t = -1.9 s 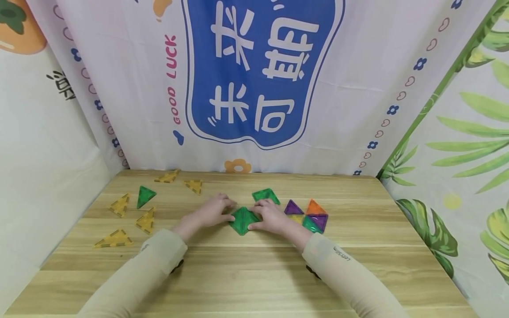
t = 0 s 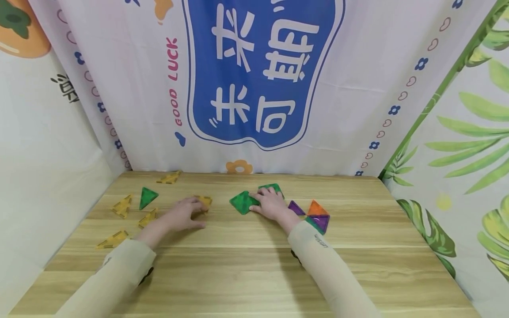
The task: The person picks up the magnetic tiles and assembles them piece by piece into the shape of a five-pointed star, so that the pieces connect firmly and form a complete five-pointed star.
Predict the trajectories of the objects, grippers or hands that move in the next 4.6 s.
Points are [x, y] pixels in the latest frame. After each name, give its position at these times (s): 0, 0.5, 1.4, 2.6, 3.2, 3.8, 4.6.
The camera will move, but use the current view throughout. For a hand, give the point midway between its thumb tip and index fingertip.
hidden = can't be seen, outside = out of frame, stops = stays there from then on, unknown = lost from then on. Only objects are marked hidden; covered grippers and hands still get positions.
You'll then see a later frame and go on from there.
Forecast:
yellow triangular tile: [205, 202] [216, 214] [224, 221] [235, 230] [236, 229] [237, 230] [240, 231]
yellow triangular tile: [169, 178] [169, 178] [169, 178] [171, 178] [181, 183] [194, 198] [199, 211]
left hand: [201, 217] [210, 230] [182, 197] [176, 191] [179, 196] [184, 209] [193, 210]
right hand: [243, 200] [241, 206] [221, 226] [236, 234] [235, 234] unknown

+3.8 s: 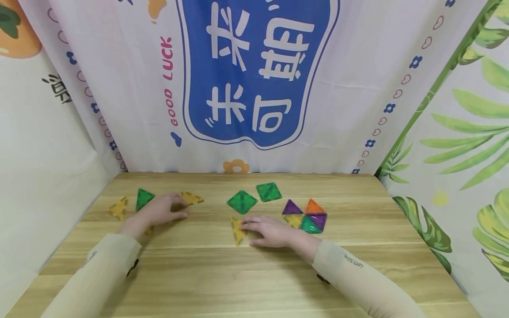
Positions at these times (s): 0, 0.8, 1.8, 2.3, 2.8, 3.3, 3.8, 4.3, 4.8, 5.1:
yellow triangular tile: [235, 229] [237, 230] [243, 232] [255, 232] [263, 231] stops
yellow triangular tile: [191, 199] [197, 212] [228, 234] [245, 233] [252, 233] stops
yellow triangular tile: [150, 231] [150, 231] [150, 231] [150, 231] [150, 231] [146, 220] [146, 224] [168, 222] [189, 222] [200, 223]
left hand: [181, 210] [190, 210] [223, 232] [235, 232] [197, 223] [155, 219] [149, 223] [168, 221] [186, 222] [196, 223]

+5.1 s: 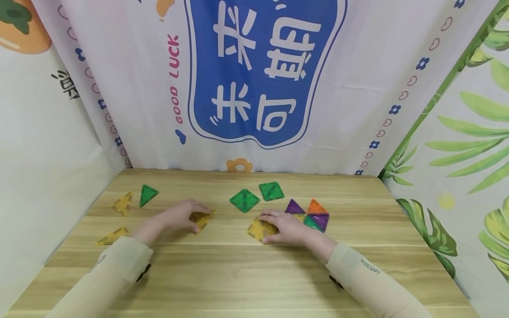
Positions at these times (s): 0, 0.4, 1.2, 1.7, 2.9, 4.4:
yellow triangular tile: [203, 220] [216, 225] [222, 226] [221, 227] [232, 228] [229, 236]
yellow triangular tile: [115, 237] [115, 237] [115, 237] [120, 236] [171, 227] [200, 218]
left hand: [199, 221] [211, 226] [175, 221] [138, 221] [174, 217] [194, 216]
right hand: [253, 228] [253, 228] [244, 228] [224, 230] [228, 227] [222, 230]

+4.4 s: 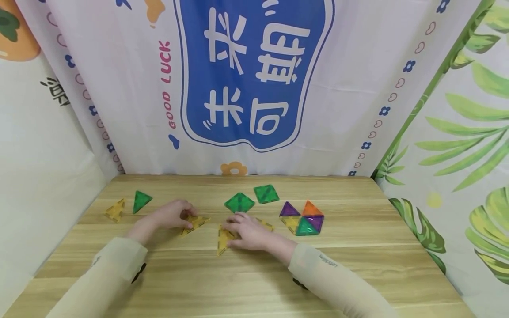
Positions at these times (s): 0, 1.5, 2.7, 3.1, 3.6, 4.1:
yellow triangular tile: [193, 223] [217, 234] [219, 238] stops
green triangular tile: [141, 201] [141, 201] [165, 200] [183, 202] [201, 209] [201, 210]
left hand: [189, 220] [191, 213] [169, 209] [184, 213] [199, 219] [159, 204]
right hand: [217, 234] [222, 234] [224, 241] [224, 240] [224, 239] [211, 220]

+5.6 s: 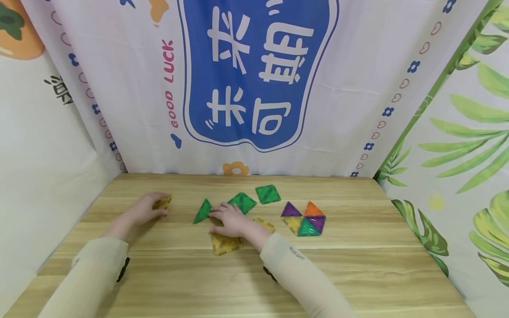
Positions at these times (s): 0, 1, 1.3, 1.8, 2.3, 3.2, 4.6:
yellow triangular tile: hidden hidden hidden [254, 235] [254, 235] [251, 241] [232, 239]
yellow triangular tile: [163, 203] [195, 207] stops
multicolored five-tile assembly: [304, 218] [304, 218] [304, 218] [304, 218] [303, 219] [298, 225] [280, 232]
left hand: [162, 203] [187, 208] [188, 208] [213, 197] [262, 211] [265, 230] [260, 226]
right hand: [202, 221] [202, 222] [203, 221] [239, 208] [292, 207] [300, 219] [282, 225]

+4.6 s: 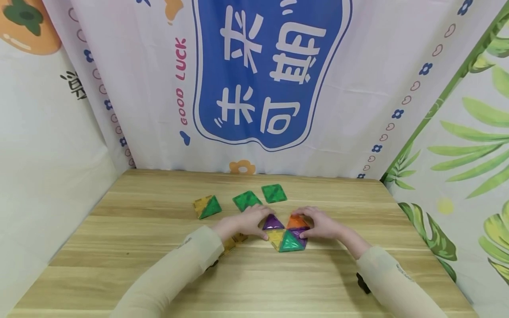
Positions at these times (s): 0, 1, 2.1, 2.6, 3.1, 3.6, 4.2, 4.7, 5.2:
yellow triangular tile: [240, 238] [240, 238] [240, 238] [240, 238] [240, 238] [238, 226] [235, 227] stops
yellow triangular tile: [229, 246] [229, 246] [229, 246] [229, 246] [229, 246] [214, 249] [218, 243] [217, 241] [215, 234]
yellow triangular tile: [225, 237] [225, 237] [225, 237] [225, 237] [225, 237] [217, 239] [208, 242] [207, 243] [202, 239]
multicolored five-tile assembly: [286, 231] [285, 231] [287, 233] [286, 235] [286, 236] [282, 243] [275, 249] stops
left hand: [266, 224] [263, 217] [273, 213] [272, 215] [248, 216] [234, 227] [228, 226] [219, 230] [213, 230]
right hand: [289, 224] [292, 216] [284, 216] [282, 218] [280, 225] [275, 233] [247, 223] [233, 229] [234, 229]

